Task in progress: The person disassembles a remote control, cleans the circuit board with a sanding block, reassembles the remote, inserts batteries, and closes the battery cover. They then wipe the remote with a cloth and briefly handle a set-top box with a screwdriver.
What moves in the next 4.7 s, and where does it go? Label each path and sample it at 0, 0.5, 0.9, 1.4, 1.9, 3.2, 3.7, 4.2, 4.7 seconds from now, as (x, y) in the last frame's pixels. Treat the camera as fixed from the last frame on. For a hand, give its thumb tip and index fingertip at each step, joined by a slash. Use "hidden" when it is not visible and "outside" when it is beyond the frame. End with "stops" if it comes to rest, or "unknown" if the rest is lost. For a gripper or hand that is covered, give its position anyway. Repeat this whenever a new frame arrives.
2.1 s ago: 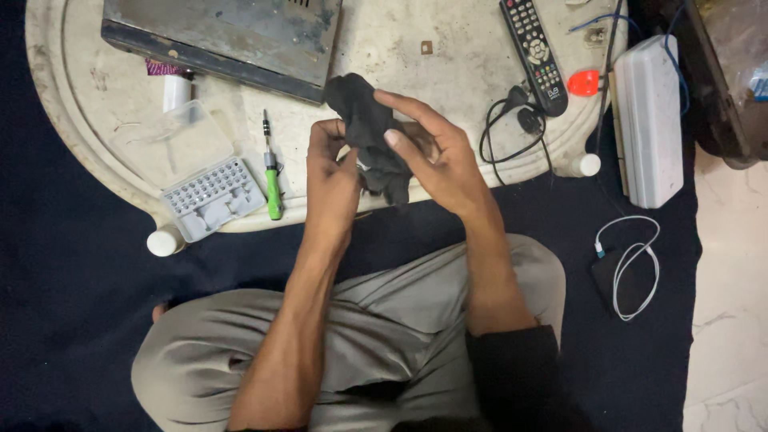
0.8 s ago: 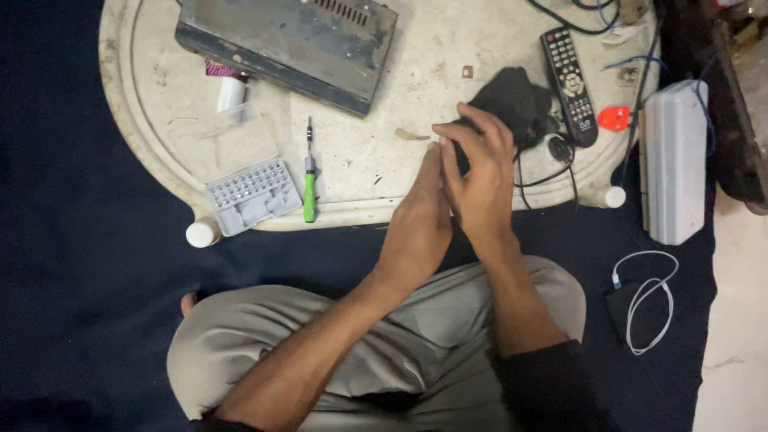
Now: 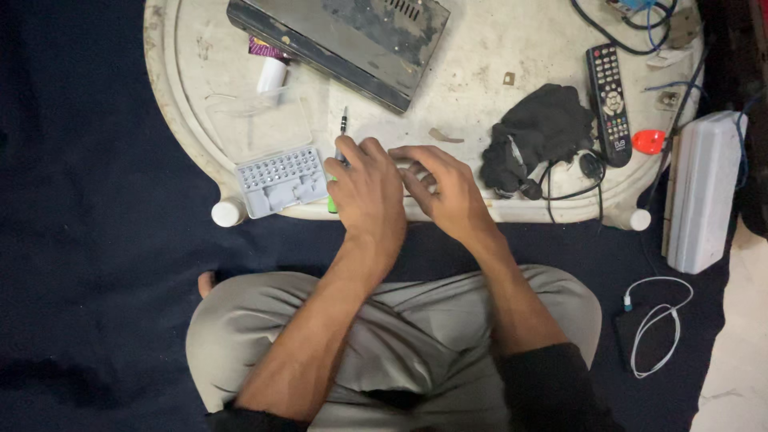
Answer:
green-handled screwdriver: (340, 158) (367, 148) (428, 165) (455, 146) (438, 144) (342, 109) (336, 106) (338, 111) (345, 119)
dusty black set-top box: (341, 36) (341, 36) (341, 36) (341, 36) (341, 36) (336, 10) (339, 19) (344, 29) (347, 36)
left hand: (379, 168)/(362, 158) (376, 158)/(365, 137) (446, 169)/(419, 150) (450, 170)/(439, 156) (435, 158)/(424, 140) (382, 90)/(353, 99) (385, 80)/(357, 90) (391, 93)/(358, 97) (396, 91)/(363, 98)
right hand: (405, 178)/(396, 151) (416, 149)/(407, 130) (443, 133)/(424, 134) (479, 117)/(477, 107) (484, 111)/(473, 112) (431, 144)/(429, 95) (437, 139)/(444, 91) (461, 115)/(460, 76) (471, 107)/(436, 96)

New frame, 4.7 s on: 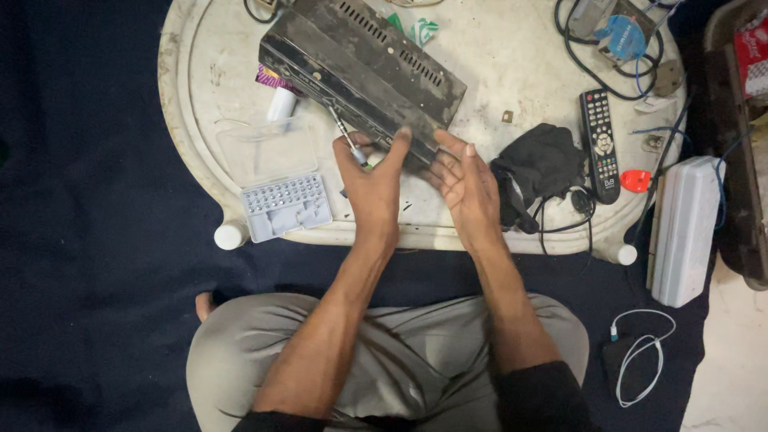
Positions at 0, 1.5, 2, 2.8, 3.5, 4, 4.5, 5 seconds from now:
green-handled screwdriver: (356, 154) (370, 156) (368, 148) (368, 144) (384, 142) (396, 143) stops
dusty black set-top box: (362, 79) (421, 96) (414, 97) (406, 99) (422, 102) (440, 100) (453, 100) (475, 103)
left hand: (404, 130)/(371, 133) (424, 146)/(398, 126) (424, 141)/(390, 133) (422, 142)/(376, 134) (442, 131)/(394, 136) (439, 126)/(419, 118) (447, 126)/(421, 116) (409, 143)/(405, 114)
right hand: (471, 147)/(438, 134) (466, 150)/(475, 131) (464, 153)/(463, 136) (461, 151)/(493, 120) (445, 188)/(459, 142) (448, 177)/(483, 132) (442, 175)/(513, 140) (472, 168)/(537, 140)

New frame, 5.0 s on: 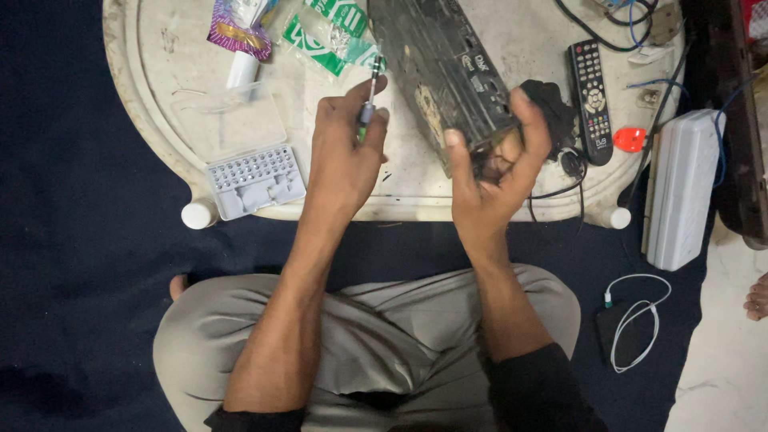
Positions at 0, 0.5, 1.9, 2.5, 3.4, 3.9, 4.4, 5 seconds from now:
green-handled screwdriver: (366, 115) (353, 105) (309, 121) (295, 128) (325, 137) (313, 132) (317, 127) (368, 177)
dusty black set-top box: (442, 64) (465, 77) (425, 100) (395, 93) (451, 105) (447, 115) (455, 113) (387, 113)
left hand: (383, 112)/(377, 78) (366, 98)/(362, 86) (337, 98)/(315, 85) (311, 91)/(285, 78) (339, 104)/(330, 103) (314, 110)/(330, 117) (341, 116)/(330, 66) (427, 161)/(393, 86)
right hand: (453, 138)/(523, 104) (526, 128)/(564, 100) (499, 142)/(545, 87) (478, 144)/(512, 81) (487, 132)/(519, 95) (417, 136)/(437, 90) (439, 137)/(469, 91) (450, 159)/(489, 99)

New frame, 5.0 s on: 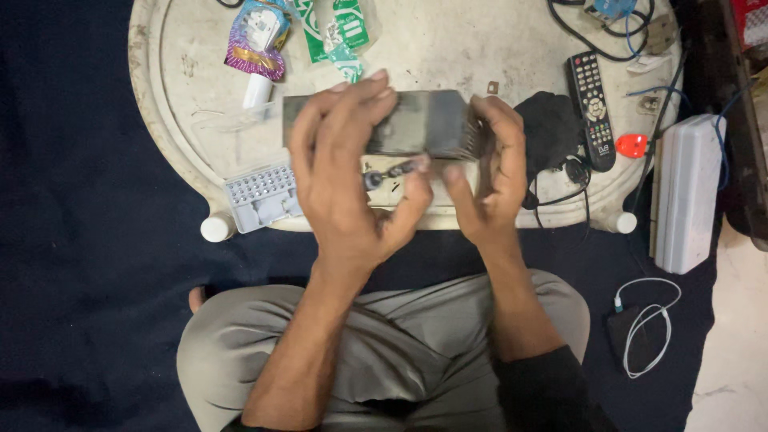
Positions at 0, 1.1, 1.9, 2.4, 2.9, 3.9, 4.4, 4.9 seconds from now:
green-handled screwdriver: (370, 181) (400, 195) (397, 195) (387, 185) (394, 190) (425, 168) (396, 177) (389, 175)
dusty black set-top box: (386, 124) (411, 144) (417, 144) (413, 144) (423, 135) (453, 116) (439, 88) (426, 93)
left hand: (423, 165)/(389, 97) (456, 186)/(444, 114) (456, 182)/(434, 111) (463, 184)/(432, 112) (451, 182)/(442, 106) (427, 188)/(436, 117) (401, 193)/(405, 154) (392, 200)/(394, 159)
right hand: (449, 165)/(483, 108) (446, 179)/(484, 128) (462, 175)/(487, 119) (456, 177)/(487, 124) (458, 176)/(491, 118) (460, 157)/(521, 129) (457, 135)/(504, 97) (444, 136)/(479, 104)

